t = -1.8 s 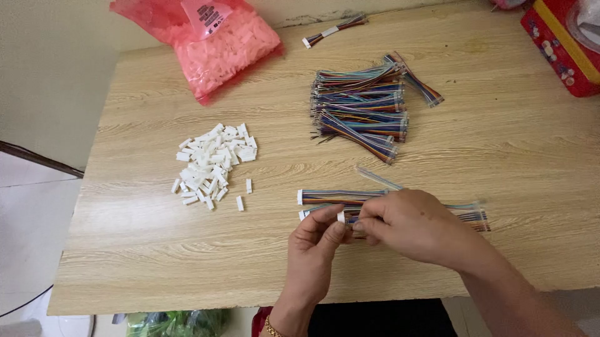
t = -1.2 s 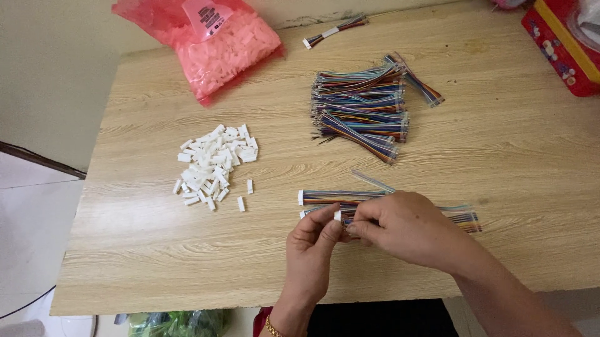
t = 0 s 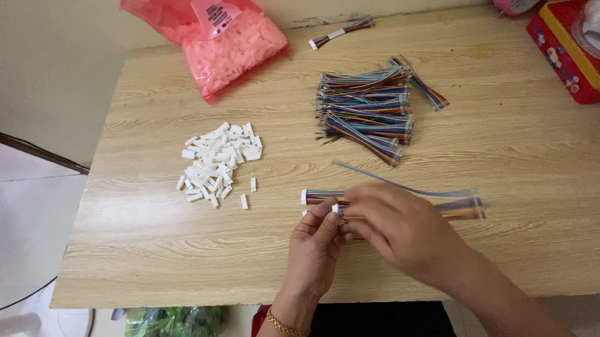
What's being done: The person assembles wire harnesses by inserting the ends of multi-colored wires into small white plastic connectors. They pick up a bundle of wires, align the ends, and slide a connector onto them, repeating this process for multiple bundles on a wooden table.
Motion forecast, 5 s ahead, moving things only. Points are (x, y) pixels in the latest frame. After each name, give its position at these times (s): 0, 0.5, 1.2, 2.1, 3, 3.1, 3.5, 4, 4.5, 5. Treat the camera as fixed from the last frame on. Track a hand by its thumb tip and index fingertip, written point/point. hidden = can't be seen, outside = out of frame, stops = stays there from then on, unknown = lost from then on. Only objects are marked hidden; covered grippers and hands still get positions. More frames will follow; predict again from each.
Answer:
multi-colored wire bundle: (412, 210) (412, 202) (421, 196) (429, 195) (413, 232) (413, 232) (413, 234) (414, 232) (414, 234) (418, 240)
small white plastic connector: (336, 210) (336, 207) (344, 212) (348, 211) (350, 222) (350, 221) (350, 223) (352, 221) (353, 221) (316, 200)
left hand: (333, 214)/(338, 201) (335, 213)/(335, 199) (342, 218)/(344, 205) (347, 221)/(347, 201) (356, 232)/(356, 210) (354, 232)/(354, 209) (346, 227)/(352, 208) (348, 225)/(354, 208) (349, 226)/(355, 211) (314, 203)/(319, 194)
right hand: (355, 229)/(351, 211) (376, 235)/(369, 233) (372, 219)/(367, 219) (373, 217)/(366, 213) (362, 237)/(368, 233) (366, 234)/(370, 239) (362, 233)/(369, 241) (361, 232)/(368, 237) (367, 232)/(365, 239) (375, 239)/(384, 251)

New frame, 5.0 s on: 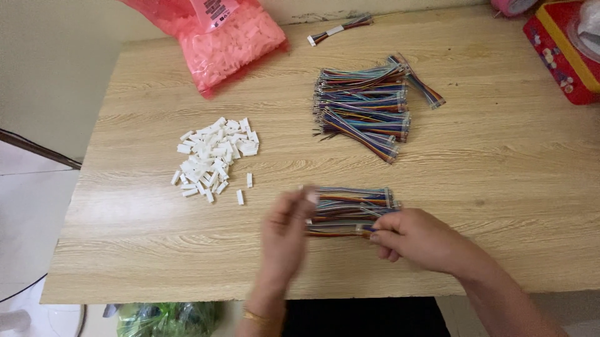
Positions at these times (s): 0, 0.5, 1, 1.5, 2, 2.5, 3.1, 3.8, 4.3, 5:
multi-colored wire bundle: (412, 238) (396, 226) (389, 214) (368, 208) (331, 195) (326, 195) (339, 201) (361, 217) (376, 222) (401, 228)
left hand: (311, 200)/(315, 191) (351, 221)/(357, 214) (337, 235)/(340, 220) (379, 239)/(363, 216) (351, 212)/(360, 219) (347, 210)/(358, 207) (333, 206)/(341, 217) (327, 203)/(337, 207) (345, 215)/(356, 213) (341, 220)/(350, 222)
right hand: (370, 236)/(379, 248) (367, 216)/(360, 226) (370, 190)/(358, 196) (355, 189)/(344, 183) (388, 189)/(388, 165) (372, 217)/(368, 222) (386, 219)/(383, 227) (424, 209)/(436, 193) (359, 224)/(355, 225) (362, 229)/(367, 232)

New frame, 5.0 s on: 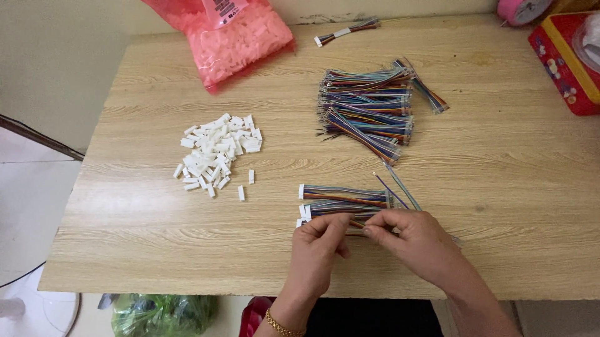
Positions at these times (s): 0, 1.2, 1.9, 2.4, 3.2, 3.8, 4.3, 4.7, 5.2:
multi-colored wire bundle: (403, 227) (402, 240) (398, 233) (404, 231) (409, 236) (412, 235) (417, 237) (419, 237) (423, 235)
small white plastic connector: hidden hidden (335, 219) (337, 219) (340, 218) (342, 221) (344, 220) (347, 220) (350, 223)
left hand: (344, 218)/(353, 220) (331, 252)/(328, 246) (329, 220)/(333, 208) (349, 230)/(354, 210) (333, 219)/(343, 203) (337, 221)/(346, 205) (342, 226)/(349, 209) (345, 226)/(352, 210) (348, 229)/(355, 213)

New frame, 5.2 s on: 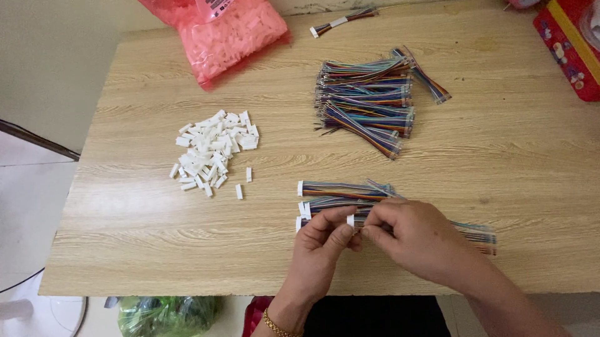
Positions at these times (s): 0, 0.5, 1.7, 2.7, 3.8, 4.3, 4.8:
multi-colored wire bundle: (426, 232) (420, 230) (418, 228) (409, 225) (402, 222) (366, 220) (376, 219)
small white plastic connector: (351, 221) (346, 221) (347, 221) (344, 218) (334, 216) (306, 213) (313, 222)
left hand: (349, 228)/(356, 211) (345, 227)/(351, 212) (346, 228)/(350, 212) (343, 226)/(346, 210) (332, 221)/(337, 204) (304, 217)/(306, 200) (336, 236)/(328, 222)
right hand: (364, 233)/(369, 229) (362, 234)/(368, 231) (356, 234)/(365, 232) (360, 233)/(363, 234) (349, 231)/(355, 226) (407, 222)/(403, 229) (414, 223)/(408, 229)

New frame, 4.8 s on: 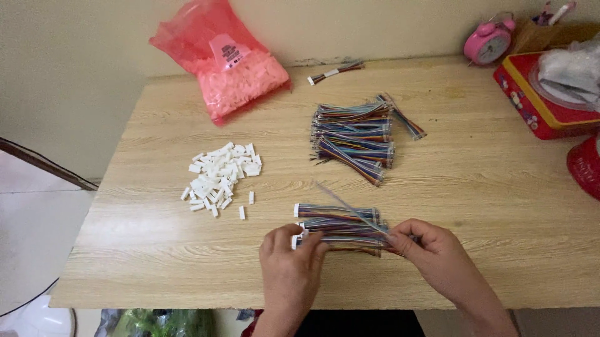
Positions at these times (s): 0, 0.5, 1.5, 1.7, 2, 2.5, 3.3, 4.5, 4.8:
multi-colored wire bundle: (360, 232) (368, 229) (341, 225) (338, 221) (336, 224) (336, 223) (335, 219) (369, 240) (371, 243)
left hand: (324, 247)/(317, 234) (350, 245)/(335, 228) (373, 244)/(378, 241) (364, 236)/(367, 236) (365, 236)/(372, 231) (368, 234)/(375, 234) (360, 233)/(365, 229) (347, 227)/(352, 230) (352, 232)/(359, 231)
right hand: (394, 236)/(389, 242) (401, 235)/(395, 238) (391, 238)/(381, 239) (384, 241)/(376, 232) (382, 241)/(379, 242) (384, 232)/(377, 240) (382, 235)/(376, 235) (373, 233)/(369, 216) (366, 240)/(356, 235)

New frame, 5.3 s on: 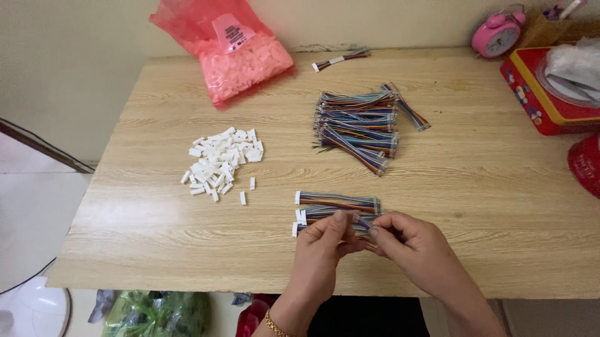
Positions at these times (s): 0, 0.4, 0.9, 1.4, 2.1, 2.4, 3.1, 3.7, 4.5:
multi-colored wire bundle: (382, 240) (386, 244) (392, 238) (391, 247) (394, 250) (392, 253) (393, 252) (392, 246) (386, 243)
left hand: (338, 214)/(357, 219) (356, 226)/(359, 226) (361, 229)/(367, 229) (368, 232)/(372, 230) (369, 234)/(370, 239) (364, 231)/(370, 236) (360, 229)/(367, 232) (354, 227)/(365, 222) (358, 230)/(362, 230)
right hand: (376, 231)/(371, 232) (373, 237)/(372, 241) (377, 239)/(372, 234) (383, 241)/(379, 243) (380, 245)/(385, 239) (381, 242)/(377, 245) (385, 242)/(384, 249) (378, 231)/(375, 234) (372, 231)/(370, 235)

